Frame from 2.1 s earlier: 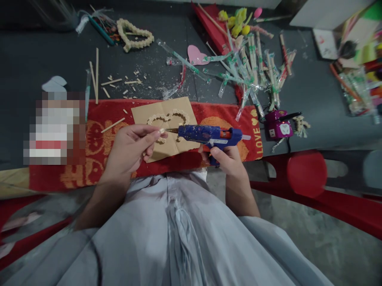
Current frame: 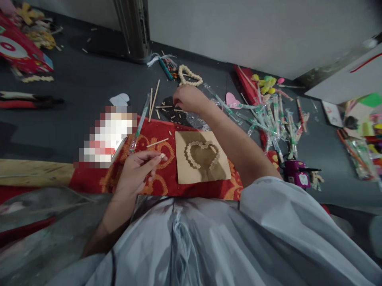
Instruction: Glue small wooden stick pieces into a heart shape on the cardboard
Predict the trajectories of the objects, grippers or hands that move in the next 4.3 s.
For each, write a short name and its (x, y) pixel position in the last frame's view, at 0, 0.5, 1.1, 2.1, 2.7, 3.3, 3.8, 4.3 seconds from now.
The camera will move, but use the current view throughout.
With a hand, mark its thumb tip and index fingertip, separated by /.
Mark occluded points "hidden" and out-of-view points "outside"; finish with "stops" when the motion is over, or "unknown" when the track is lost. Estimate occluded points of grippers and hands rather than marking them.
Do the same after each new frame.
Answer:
small cluster of glued wooden stick pieces: (163, 156) (165, 147) (183, 146) (191, 153) (191, 155) (192, 156) stops
short wooden stick piece: hidden (175, 112) (187, 141) (194, 153) (194, 156) stops
left hand: (166, 158)/(162, 157) (168, 150)/(163, 150) (183, 147)/(181, 144) (196, 153)/(186, 152) (199, 155)/(187, 155) (195, 155)/(187, 155) (197, 158)/(197, 155) (193, 157)/(195, 155)
right hand: (179, 103)/(175, 104) (172, 111)/(173, 112) (191, 143)/(188, 141) (198, 152)/(197, 152) (200, 151)/(196, 157) (199, 156)/(195, 157) (198, 158)/(195, 158) (197, 158)/(194, 159)

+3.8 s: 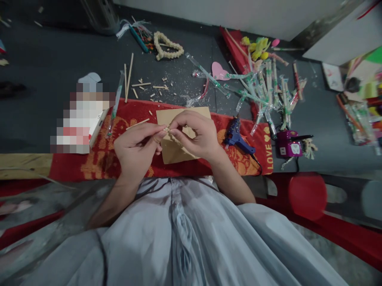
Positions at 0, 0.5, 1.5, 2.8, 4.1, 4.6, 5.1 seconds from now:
small cluster of glued wooden stick pieces: (167, 130) (166, 130) (167, 134) (164, 134) (143, 138) (146, 136) (153, 137)
left hand: (168, 130)/(165, 126) (165, 131)/(165, 127) (166, 135)/(166, 133) (169, 132)/(162, 136) (145, 136)/(143, 140) (146, 135)/(146, 139) (155, 137)/(151, 142)
right hand: (169, 131)/(170, 133) (168, 131)/(167, 133) (166, 138)/(166, 133) (167, 138)/(162, 136) (157, 103)/(155, 106) (147, 112)/(146, 109) (152, 141)/(151, 135)

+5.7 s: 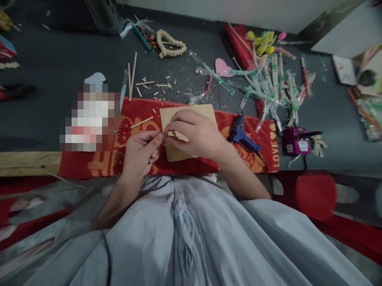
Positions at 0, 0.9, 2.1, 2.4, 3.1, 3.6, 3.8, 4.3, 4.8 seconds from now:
blue hot glue gun: (241, 133) (241, 131) (254, 145) (251, 144) (250, 145) (256, 143) (260, 135) (235, 139) (235, 139)
small cluster of glued wooden stick pieces: (165, 135) (194, 132) (203, 124) (203, 124) (205, 125) (201, 124) (196, 123) (185, 122) (160, 126)
left hand: (169, 135)/(162, 137) (199, 133)/(187, 135) (209, 122)/(197, 132) (208, 123)/(198, 134) (212, 126)/(198, 133) (204, 125)/(198, 131) (200, 123)/(193, 131) (193, 123)/(182, 129) (164, 126)/(158, 133)
right hand: (167, 135)/(166, 134) (239, 141)/(242, 132) (242, 159)/(225, 161) (240, 158)/(226, 163) (241, 158)/(230, 167) (249, 156)/(231, 158) (246, 145)/(246, 147) (252, 122)/(252, 118) (188, 85)/(186, 88)

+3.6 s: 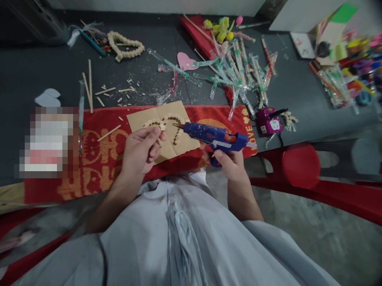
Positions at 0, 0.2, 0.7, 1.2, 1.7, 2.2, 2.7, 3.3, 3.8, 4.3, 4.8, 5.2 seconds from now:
blue hot glue gun: (215, 136) (224, 126) (211, 129) stops
small cluster of glued wooden stick pieces: (162, 127) (158, 126) (145, 128) (119, 138) (108, 141) (113, 137) (122, 131) (124, 135) (128, 135) (129, 135) (131, 137) (134, 138)
short wooden stick piece: hidden hidden hidden hidden hidden hidden (128, 126) (132, 132) (131, 134) (131, 135) (132, 137) hidden
left hand: (165, 127)/(161, 135) (161, 126)/(157, 135) (150, 129)/(145, 135) (118, 138)/(122, 144) (106, 141)/(113, 148) (112, 138)/(117, 145) (124, 126)/(124, 137) (124, 134)/(128, 139) (127, 134)/(130, 139) (130, 134)/(130, 140) (130, 136)/(130, 142) (132, 136)/(132, 142)
right hand: (213, 150)/(202, 153) (216, 137)/(218, 140) (219, 114)/(220, 110) (151, 87)/(152, 90) (139, 86)/(141, 89) (147, 99)/(142, 101) (123, 127)/(127, 126) (131, 134)/(134, 130) (137, 133)/(133, 132) (135, 135)/(134, 137) (138, 135)/(135, 138) (134, 141)/(134, 135)

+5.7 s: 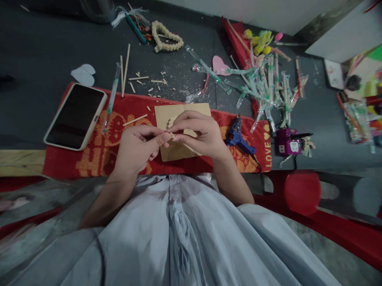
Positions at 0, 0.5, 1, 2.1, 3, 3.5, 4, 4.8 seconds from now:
blue hot glue gun: (237, 136) (237, 136) (237, 136) (237, 136) (237, 136) (237, 136) (236, 134) (252, 129)
small cluster of glued wooden stick pieces: (171, 136) (170, 136) (170, 136) (172, 125) (172, 128) (167, 134) (180, 128) (203, 131)
left hand: (178, 135)/(166, 137) (178, 136)/(166, 139) (177, 135)/(166, 140) (161, 134)/(161, 118) (172, 146)/(162, 149) (174, 135)/(159, 135) (187, 131)/(170, 131) (208, 133)/(195, 128)
right hand: (171, 141)/(165, 133) (171, 142)/(165, 136) (170, 143)/(165, 137) (171, 129)/(168, 125) (171, 131)/(167, 125) (166, 137)/(161, 132) (233, 132)/(230, 124) (252, 140)/(250, 132)

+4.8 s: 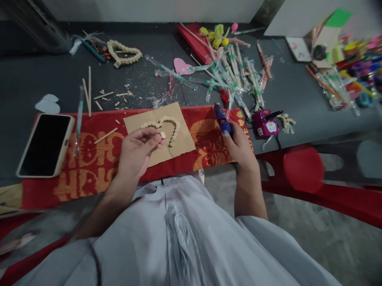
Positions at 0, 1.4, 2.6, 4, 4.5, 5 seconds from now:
blue hot glue gun: (223, 122) (203, 142) (216, 134) (171, 150) (171, 150) hidden
small cluster of glued wooden stick pieces: (162, 135) (163, 135) (159, 135) (115, 148) (111, 148) (118, 143)
left hand: (165, 136)/(156, 134) (166, 135)/(159, 131) (163, 134)/(155, 131) (116, 148)/(113, 145) (113, 149)/(110, 146) (121, 143)/(117, 140)
right hand: (223, 132)/(222, 124) (203, 156)/(198, 165) (209, 145)/(212, 145) (141, 98)/(142, 100) (143, 96)/(143, 98) (138, 121)/(128, 120)

